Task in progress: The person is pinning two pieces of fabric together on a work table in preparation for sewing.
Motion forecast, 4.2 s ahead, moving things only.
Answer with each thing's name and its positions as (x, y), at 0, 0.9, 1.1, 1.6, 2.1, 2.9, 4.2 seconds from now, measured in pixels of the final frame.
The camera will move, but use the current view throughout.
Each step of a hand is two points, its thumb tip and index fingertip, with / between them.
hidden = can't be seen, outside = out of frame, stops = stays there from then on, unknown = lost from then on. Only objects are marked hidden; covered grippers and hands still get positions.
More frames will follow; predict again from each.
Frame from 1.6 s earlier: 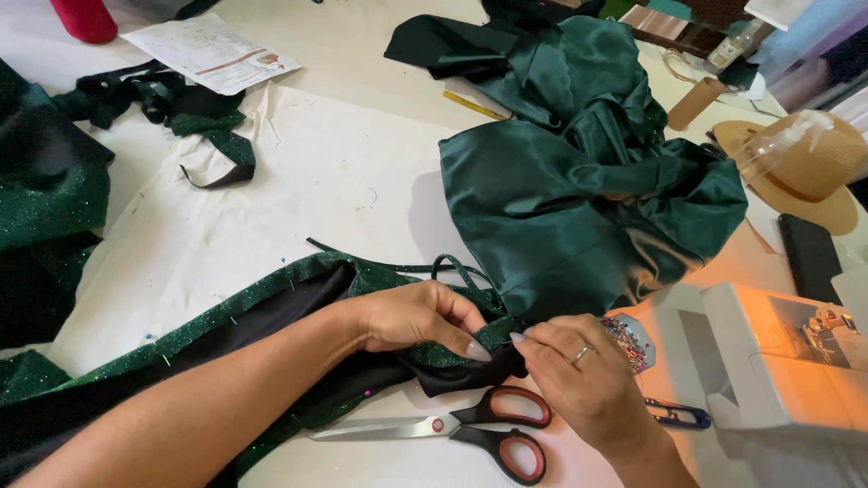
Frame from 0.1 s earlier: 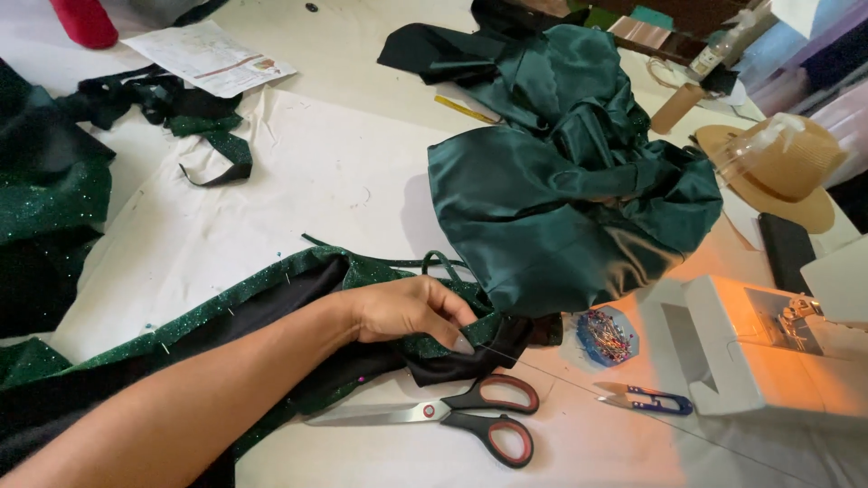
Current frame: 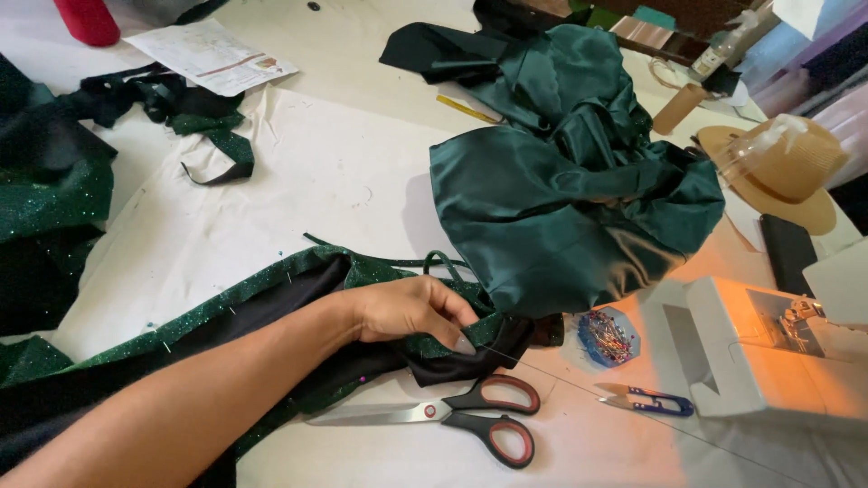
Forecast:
sewing needle with dark thread: hidden hidden (570, 330) (478, 345) stops
left hand: (467, 357)/(483, 342) (475, 350)/(474, 345) (467, 351)/(447, 359) (461, 353)/(468, 351) (462, 354)/(472, 351) (460, 353)/(471, 351) (454, 360)/(465, 357)

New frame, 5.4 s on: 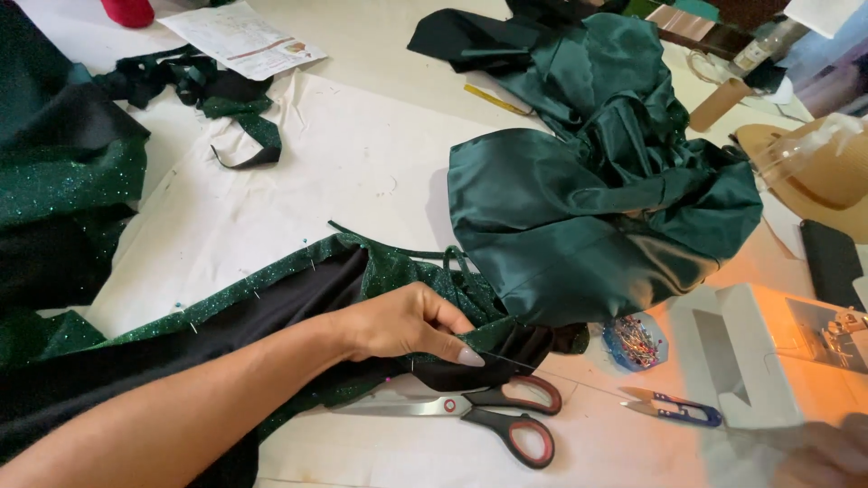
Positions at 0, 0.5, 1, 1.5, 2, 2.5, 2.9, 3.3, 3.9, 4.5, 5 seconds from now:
sewing needle with dark thread: hidden hidden hidden (486, 354) (484, 350) (482, 351) (476, 353) (476, 357) (474, 357) (457, 359) (750, 429)
left hand: (471, 359)/(482, 356) (479, 366)/(485, 358) (476, 365)/(483, 356) (458, 354)/(472, 352) (458, 355)/(472, 353) (459, 355)/(472, 354) (459, 357)/(471, 357) (451, 370)/(463, 365) (451, 365)/(464, 362) (456, 365)/(467, 363) (448, 366)/(460, 362)

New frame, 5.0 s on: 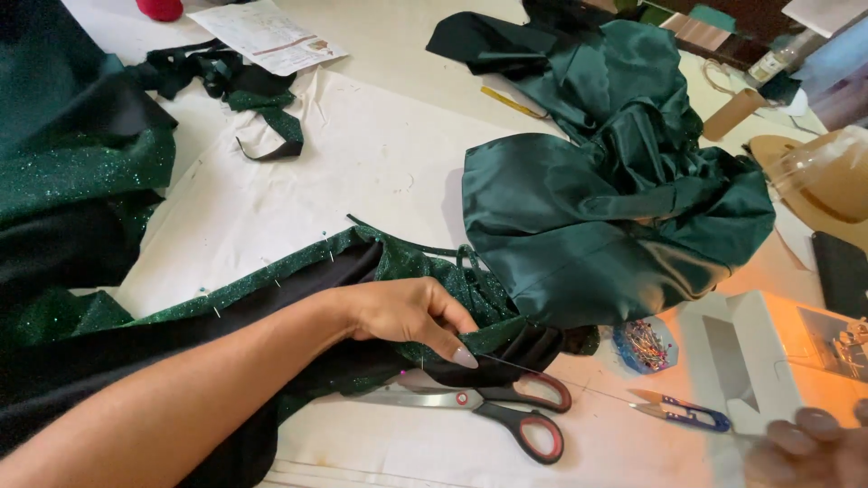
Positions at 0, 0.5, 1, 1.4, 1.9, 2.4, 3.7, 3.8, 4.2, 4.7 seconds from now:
sewing needle with dark thread: (762, 436) (675, 410) (577, 381) (489, 354) (486, 352) (485, 354) (490, 356) (489, 356) (485, 358) (481, 362)

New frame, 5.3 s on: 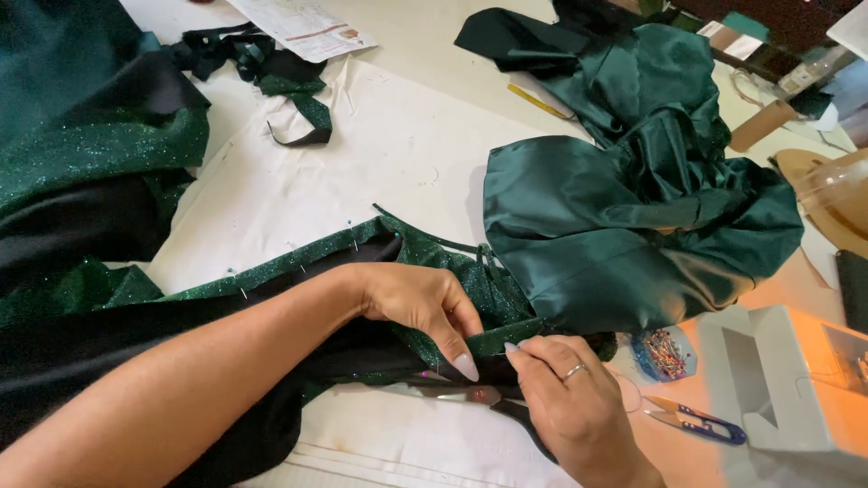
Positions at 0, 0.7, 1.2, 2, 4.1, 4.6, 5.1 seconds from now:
green glitter garment with black lining: (357, 255) (348, 257) (344, 270) stops
left hand: (467, 368)/(476, 363) (474, 323)/(438, 333) (477, 327)/(464, 347) (471, 344)/(470, 353) (467, 357)/(472, 349) stops

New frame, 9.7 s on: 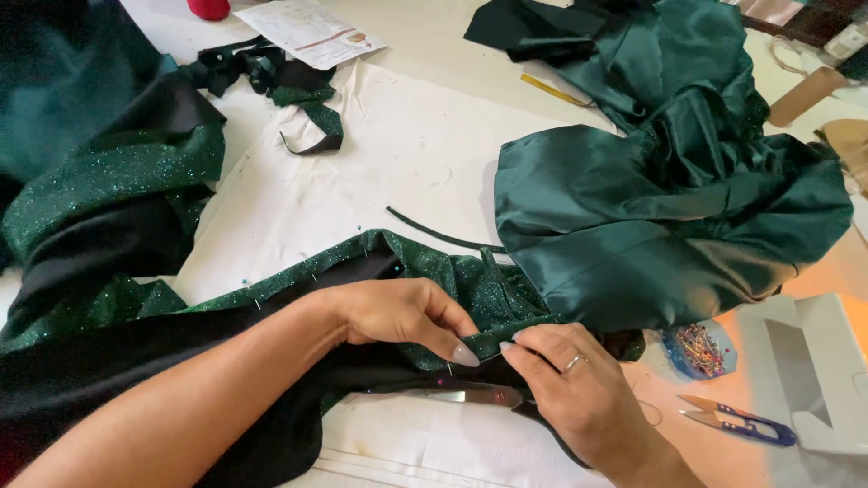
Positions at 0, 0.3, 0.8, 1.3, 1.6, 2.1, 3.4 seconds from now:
sewing needle with dark thread: (495, 355) (495, 354) (494, 354) (493, 357) (471, 355) (470, 358) (459, 362)
left hand: (466, 360)/(478, 359) (471, 346)/(458, 357) (461, 357)/(467, 358) (460, 356)/(473, 356) (463, 358)/(470, 360) (448, 373)/(458, 358) (451, 358)/(448, 357)
right hand: (518, 358)/(510, 346) (513, 359)/(510, 346) (513, 361)/(508, 347) (506, 365)/(507, 354) (480, 363)/(475, 349) (479, 360)/(494, 335) (469, 385)/(462, 385)

